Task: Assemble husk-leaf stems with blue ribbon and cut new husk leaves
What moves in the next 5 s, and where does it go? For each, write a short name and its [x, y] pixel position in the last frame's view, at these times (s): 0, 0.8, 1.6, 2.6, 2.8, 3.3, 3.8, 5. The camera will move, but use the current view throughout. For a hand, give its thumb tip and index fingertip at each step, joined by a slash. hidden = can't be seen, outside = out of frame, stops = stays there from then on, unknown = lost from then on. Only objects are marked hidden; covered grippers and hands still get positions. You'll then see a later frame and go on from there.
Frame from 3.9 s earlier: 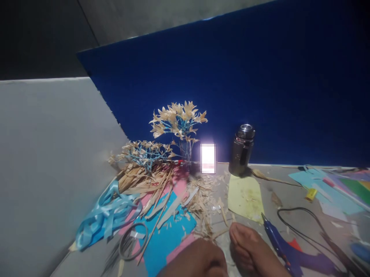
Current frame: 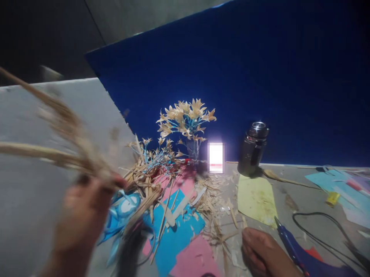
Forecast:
dried corn husk bundle: [81, 150] [252, 210] [250, 217] [240, 222] [243, 222] [243, 215] [227, 215] [192, 215]
left hand: [139, 189]/[142, 191] [248, 231]/[241, 223] [250, 239]/[240, 236] unknown
right hand: [243, 228]/[251, 254] [249, 226]/[247, 228] [246, 228]/[250, 224] [246, 229]/[246, 234] [245, 226]/[247, 237] [249, 226]/[252, 242] [249, 226]/[250, 233] [248, 258]/[248, 259]

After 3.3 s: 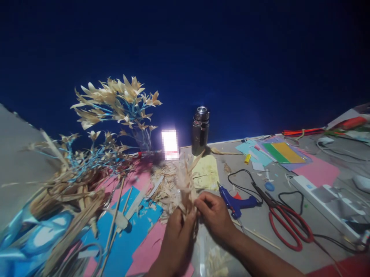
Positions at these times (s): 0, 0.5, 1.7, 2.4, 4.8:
dried corn husk bundle: [186, 194] [169, 200] [127, 220] [164, 211] [164, 220]
wide corn husk leaf: hidden hidden [209, 207] [193, 201] [195, 205]
right hand: [196, 200]/[199, 211] [194, 201]/[197, 205] [189, 228]/[193, 228] [176, 208]/[181, 209] [184, 196]/[184, 198]

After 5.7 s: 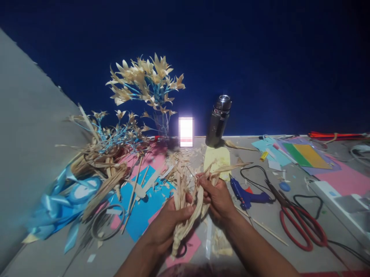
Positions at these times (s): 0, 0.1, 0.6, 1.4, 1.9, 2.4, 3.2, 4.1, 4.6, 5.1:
dried corn husk bundle: [184, 208] [185, 206] [182, 199] [166, 206] [17, 180] [64, 178] stops
wide corn husk leaf: [211, 185] [211, 184] [205, 187] [209, 193] [219, 204] [218, 192] [209, 201] [200, 207] [194, 190] [189, 197]
narrow corn husk strip: hidden hidden hidden hidden hidden hidden [181, 203] [167, 193] stops
left hand: [198, 210]/[193, 201] [200, 213]/[197, 198] [194, 200]/[194, 192] [158, 181]/[158, 196] [63, 168]/[56, 173] [38, 185]/[31, 200] [179, 176]/[173, 184] [196, 191]/[192, 195] [192, 179]/[188, 188] unknown
right hand: [200, 177]/[197, 179] [200, 177]/[196, 177] [194, 182]/[194, 187] [210, 178]/[213, 202] [208, 196]/[208, 204] [205, 196]/[209, 206] [197, 189]/[190, 198] [197, 189]/[202, 200] [191, 195]/[199, 203] [189, 200]/[196, 209]

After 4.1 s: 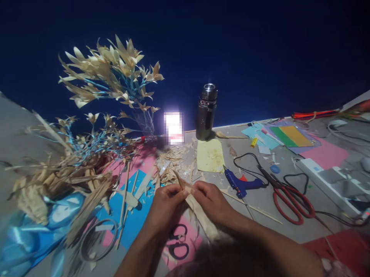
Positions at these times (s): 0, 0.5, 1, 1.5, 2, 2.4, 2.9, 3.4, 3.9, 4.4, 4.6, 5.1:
wide corn husk leaf: [197, 208] [188, 191] [185, 198] [185, 197] [196, 184] [188, 174] [180, 175] [181, 173] [188, 178] [183, 179] [184, 179] [182, 175]
left hand: [191, 191]/[187, 196] [185, 180]/[183, 189] unknown
right hand: [192, 189]/[198, 199] [186, 196]/[196, 202] [184, 202]/[193, 209] [188, 207]/[193, 202] [197, 182]/[199, 186] [195, 183]/[197, 185] [195, 182]/[195, 189] [193, 185]/[196, 189] [199, 181]/[198, 182] [197, 180]/[198, 184] [198, 178]/[197, 186] [193, 191]/[199, 190]

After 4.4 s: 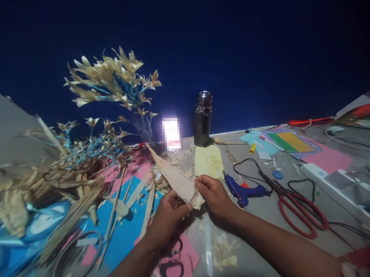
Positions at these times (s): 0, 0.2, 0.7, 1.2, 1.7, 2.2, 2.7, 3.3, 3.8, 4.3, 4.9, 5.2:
wide corn husk leaf: [178, 182] [179, 183] [176, 178] [144, 168] [198, 190] [197, 192] [197, 197] [193, 226] [191, 222] [192, 228] [188, 222] [186, 223]
left hand: [194, 207]/[192, 191] [192, 205]/[190, 189] [186, 198]/[187, 191] [158, 179]/[154, 174] [197, 208]/[192, 206] [185, 209]/[181, 206] [192, 200]/[183, 206] [187, 195]/[184, 208] [184, 194]/[184, 203] unknown
right hand: [193, 184]/[194, 189] [193, 181]/[194, 191] [188, 195]/[196, 195] [215, 258]/[201, 241] [194, 190]/[194, 186] [198, 184]/[196, 182] [191, 195]/[189, 191] [184, 228]/[188, 224] [188, 196]/[193, 205] [182, 214]/[184, 217] [184, 215]/[183, 215] [184, 219]/[183, 218]

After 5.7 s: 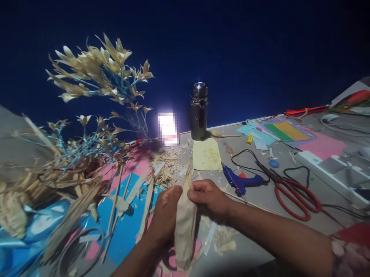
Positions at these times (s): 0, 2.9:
small black-handled scissors: [171, 256] [194, 230]
right hand: [188, 196]/[188, 202] [215, 242]/[205, 233]

